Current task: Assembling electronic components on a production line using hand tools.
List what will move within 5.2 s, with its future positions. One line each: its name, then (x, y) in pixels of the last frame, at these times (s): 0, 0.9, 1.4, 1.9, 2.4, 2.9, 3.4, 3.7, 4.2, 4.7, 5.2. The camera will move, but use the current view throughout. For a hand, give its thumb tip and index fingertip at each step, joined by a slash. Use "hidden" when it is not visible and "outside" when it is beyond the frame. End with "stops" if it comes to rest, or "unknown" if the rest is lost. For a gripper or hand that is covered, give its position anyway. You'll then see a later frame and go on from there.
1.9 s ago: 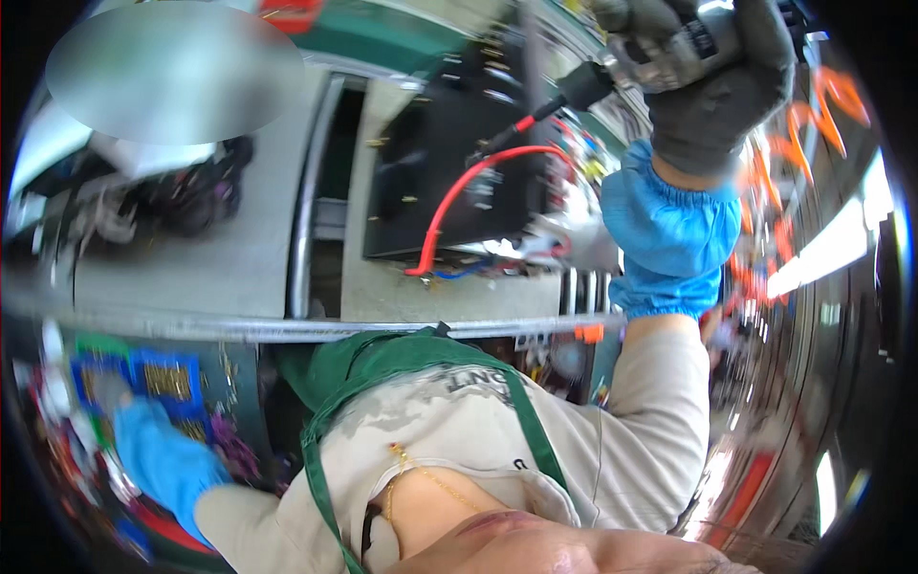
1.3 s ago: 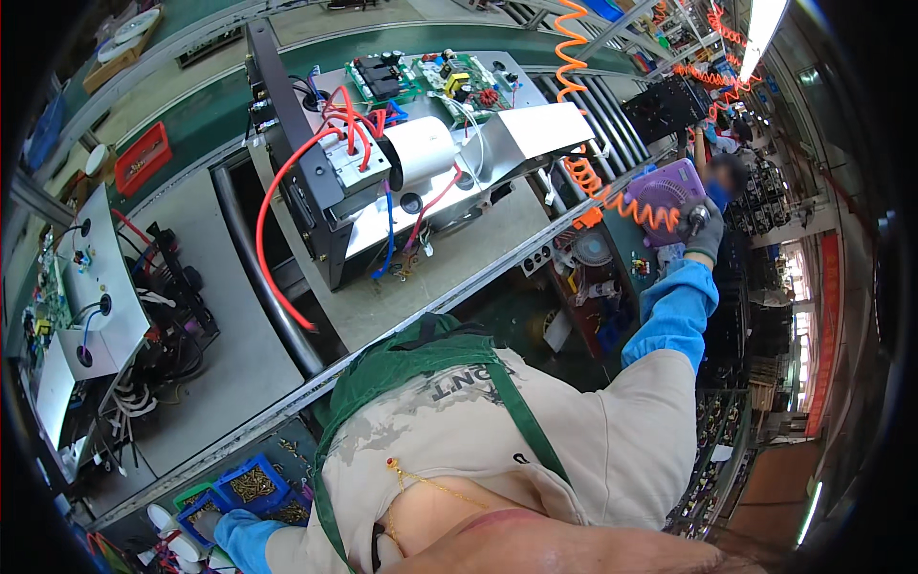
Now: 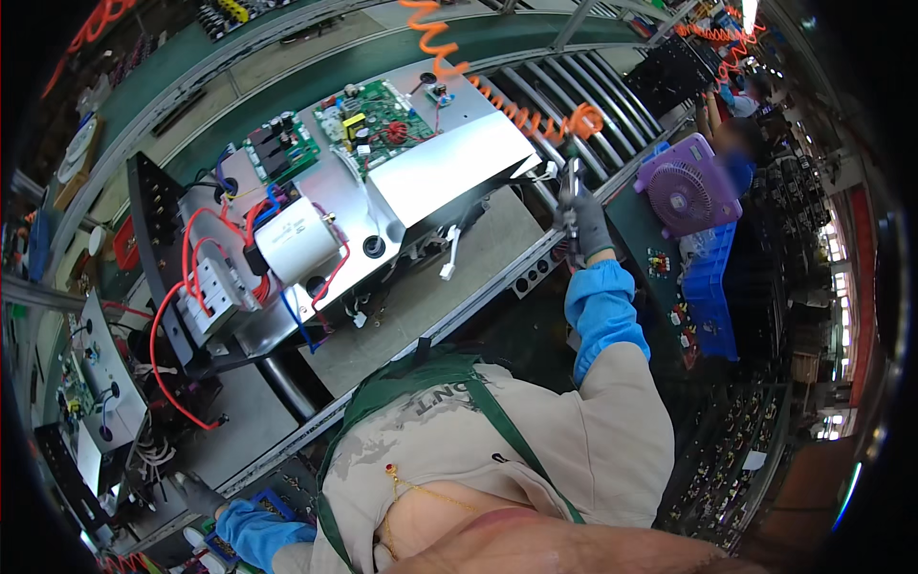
pneumatic screwdriver: (572, 198) (32, 298) (39, 321) (50, 308) (28, 321) (57, 295) (72, 348) (100, 404) (132, 440) (153, 442) (155, 442)
small brass screw: hidden (136, 373) (136, 390) (144, 387) (113, 425) (151, 366) (171, 389) (156, 438) hidden hidden hidden
left hand: (178, 475)/(180, 472) (134, 389)/(141, 355) (134, 406)/(136, 373) (137, 401)/(144, 366) (114, 409)/(118, 372) (238, 322)/(270, 280) (244, 311)/(244, 277) (251, 305)/(257, 272) (246, 319)/(245, 283) (279, 309)/(245, 282) (284, 298)/(270, 267)

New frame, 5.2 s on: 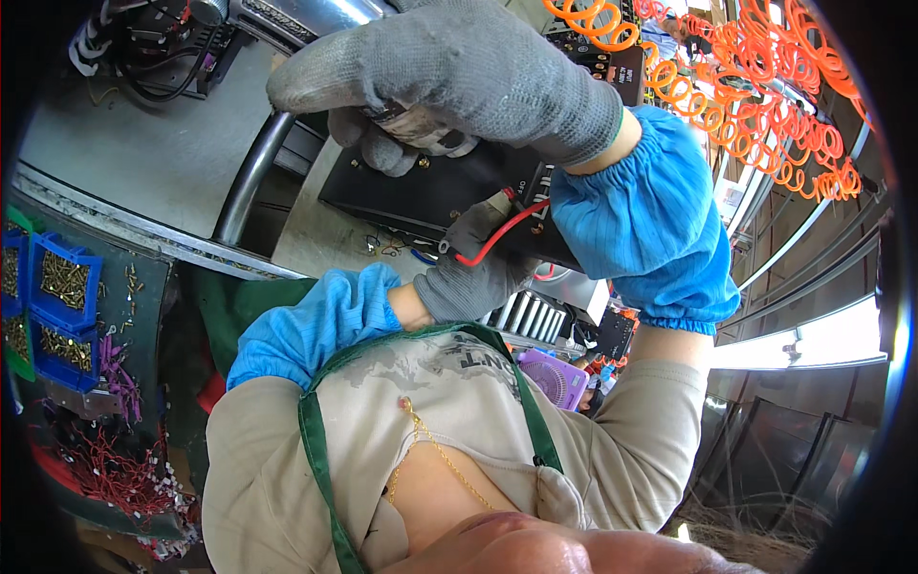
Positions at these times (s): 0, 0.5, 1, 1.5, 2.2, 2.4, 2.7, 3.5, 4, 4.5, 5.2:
pneumatic screwdriver: (409, 118) (415, 106) (521, 326) (537, 364) hidden hidden hidden hidden hidden hidden hidden
blue capacitor wire: (483, 253) (483, 253) (483, 253) (483, 253) (483, 253) (483, 253) (485, 250) (499, 270) (511, 259) (524, 343) (536, 252)
left hand: (541, 252)/(540, 215) (497, 207)/(534, 207) (465, 192)/(520, 219) (354, 219)/(354, 177) (375, 241)/(362, 225) (411, 261)/(402, 233) (414, 262)/(403, 232) (467, 263)/(462, 257) (432, 274)/(437, 261) (467, 326)/(473, 309) (477, 256)/(476, 251)
right hand: (315, 59)/(318, 47) (313, 96)/(329, 90) (741, 289)/(699, 226) (549, 364)/(549, 354) (406, 347)/(406, 341) (440, 310)/(431, 307) (522, 276)/(535, 265) (539, 271)/(545, 258) (456, 297)/(459, 278) (511, 313)/(503, 297) (509, 263)/(514, 256)

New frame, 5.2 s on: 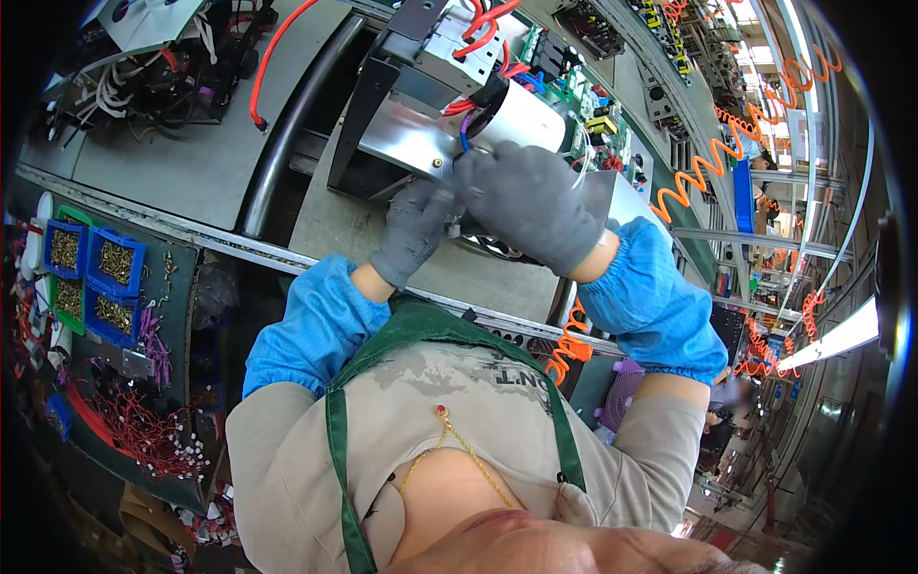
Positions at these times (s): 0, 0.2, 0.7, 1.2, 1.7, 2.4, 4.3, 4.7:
blue capacitor wire: (465, 141) (460, 139) (461, 156) (456, 152) (454, 150) (426, 199) stops
left hand: (451, 194)/(455, 192) (453, 193)/(461, 193) (424, 207)/(415, 209) (398, 213)/(398, 207) (427, 208)/(422, 201) (345, 161)/(342, 138) (66, 447)/(69, 449) unknown
right hand: (477, 186)/(481, 176) (478, 191)/(480, 179) (523, 174)/(525, 87) (544, 196)/(574, 139) (507, 152)/(534, 91) (503, 153)/(541, 102) (501, 216)/(521, 189) (486, 240)/(495, 215)

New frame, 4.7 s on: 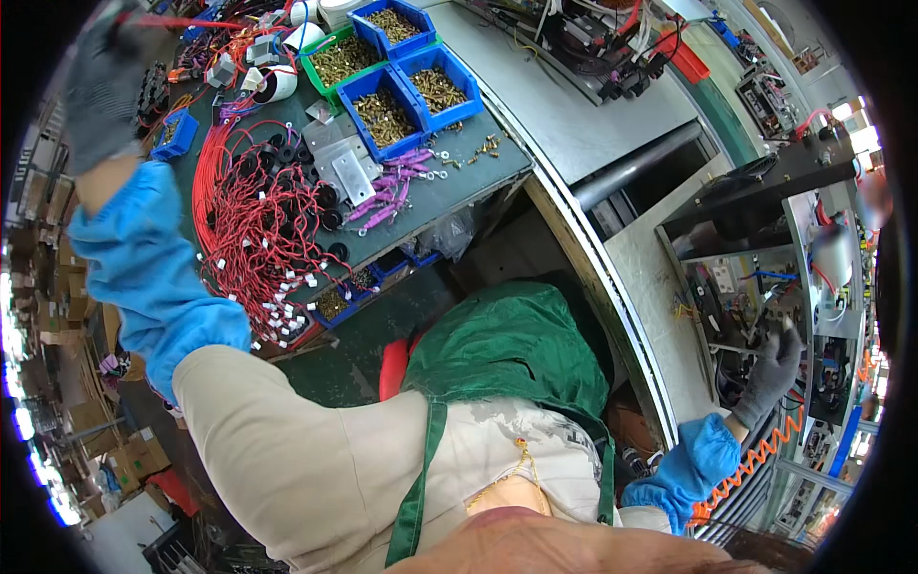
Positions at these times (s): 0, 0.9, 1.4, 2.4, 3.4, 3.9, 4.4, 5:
long red wire with purple terminals: (179, 23) (786, 465) (786, 494) (796, 435) (801, 414) (802, 445) (797, 417) (796, 421)
black ring coil with thin red lead: hidden hidden hidden (811, 220) (782, 382) hidden hidden hidden
left hand: (141, 24)/(132, 6) (291, 143)/(286, 149) (688, 297)/(661, 258) (813, 232)/(833, 202) (801, 404)/(807, 400) (789, 410)/(792, 409) (792, 395)/(790, 393) (787, 389)/(796, 382)
right hand: (777, 337)/(789, 321) (803, 439)/(811, 433) (815, 418)/(818, 410) (821, 452)/(829, 440) (825, 410)/(832, 406) (826, 411)/(830, 407) (824, 405)/(831, 407) (817, 400)/(820, 404)

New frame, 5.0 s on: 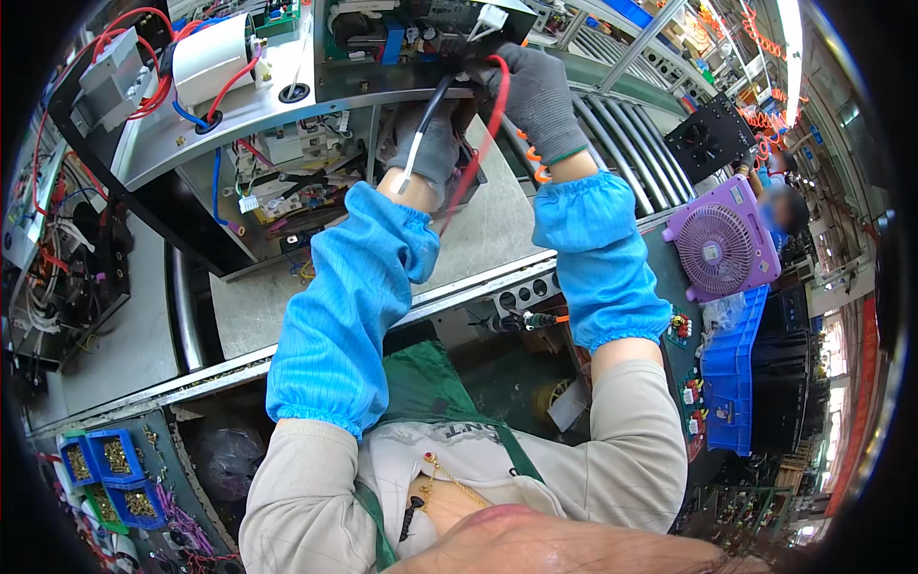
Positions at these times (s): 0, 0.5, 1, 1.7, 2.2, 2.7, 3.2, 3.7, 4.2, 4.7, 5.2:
long red wire with purple terminals: (498, 115) (470, 114) (478, 120) (436, 156) (429, 132) (442, 153) (403, 162) (305, 211) (296, 218) (388, 147) (388, 147)
black ring coil with thin red lead: hidden hidden hidden (403, 313) (323, 211) (308, 221) (294, 233) (279, 244) (272, 259) (262, 288) (351, 273)
left hand: (456, 115)/(453, 97) (464, 102)/(466, 91) (439, 108)/(434, 99) (401, 275)/(410, 267) (348, 192)/(342, 187) (333, 220)/(334, 201) (333, 212)/(336, 203) (310, 242)/(306, 225) (279, 243)/(281, 238) (320, 292)/(320, 289) (417, 308)/(414, 300)
right hand: (476, 71)/(489, 62) (476, 87)/(494, 83) (482, 85)/(485, 72) (425, 209)/(432, 214) (387, 175)/(394, 170) (380, 181)/(382, 179) (423, 162)/(417, 161) (413, 137)/(416, 135) (393, 153)/(403, 149) (327, 263)/(332, 261) (373, 280)/(348, 250)

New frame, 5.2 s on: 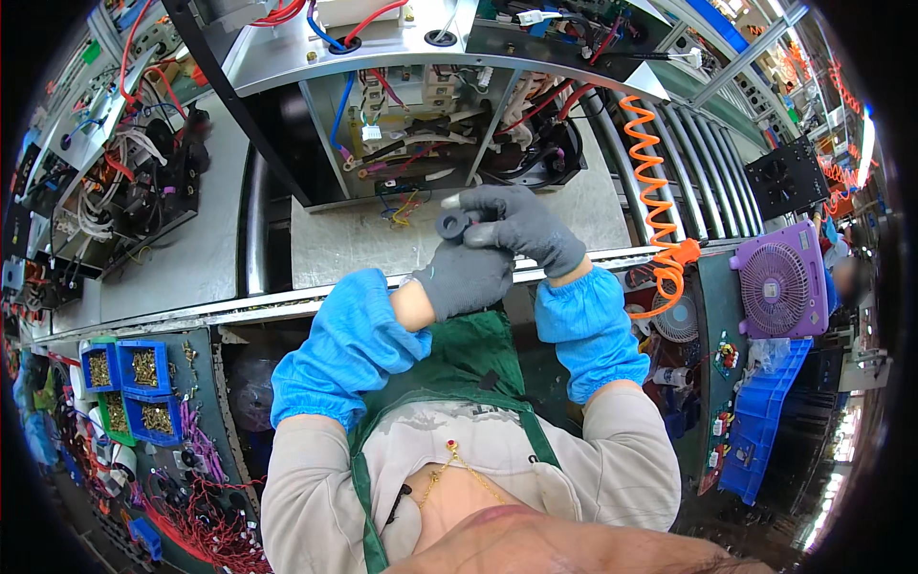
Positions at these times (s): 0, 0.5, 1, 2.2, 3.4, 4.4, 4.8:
black ring coil with thin red lead: (453, 225) (615, 173) (651, 314) (589, 235) (536, 117) (478, 134) (471, 135)
left hand: (507, 274)/(504, 266) (430, 151)/(427, 137) (463, 185)/(474, 172) (507, 205)/(509, 198) (458, 143)/(454, 142) (472, 176)/(474, 172) (480, 177)/(476, 168)
right hand: (475, 236)/(454, 203) (636, 184)/(634, 162) (660, 298)/(636, 284) (593, 234)/(591, 211) (542, 134)/(547, 120) (501, 143)/(495, 132) (492, 138)/(487, 125)

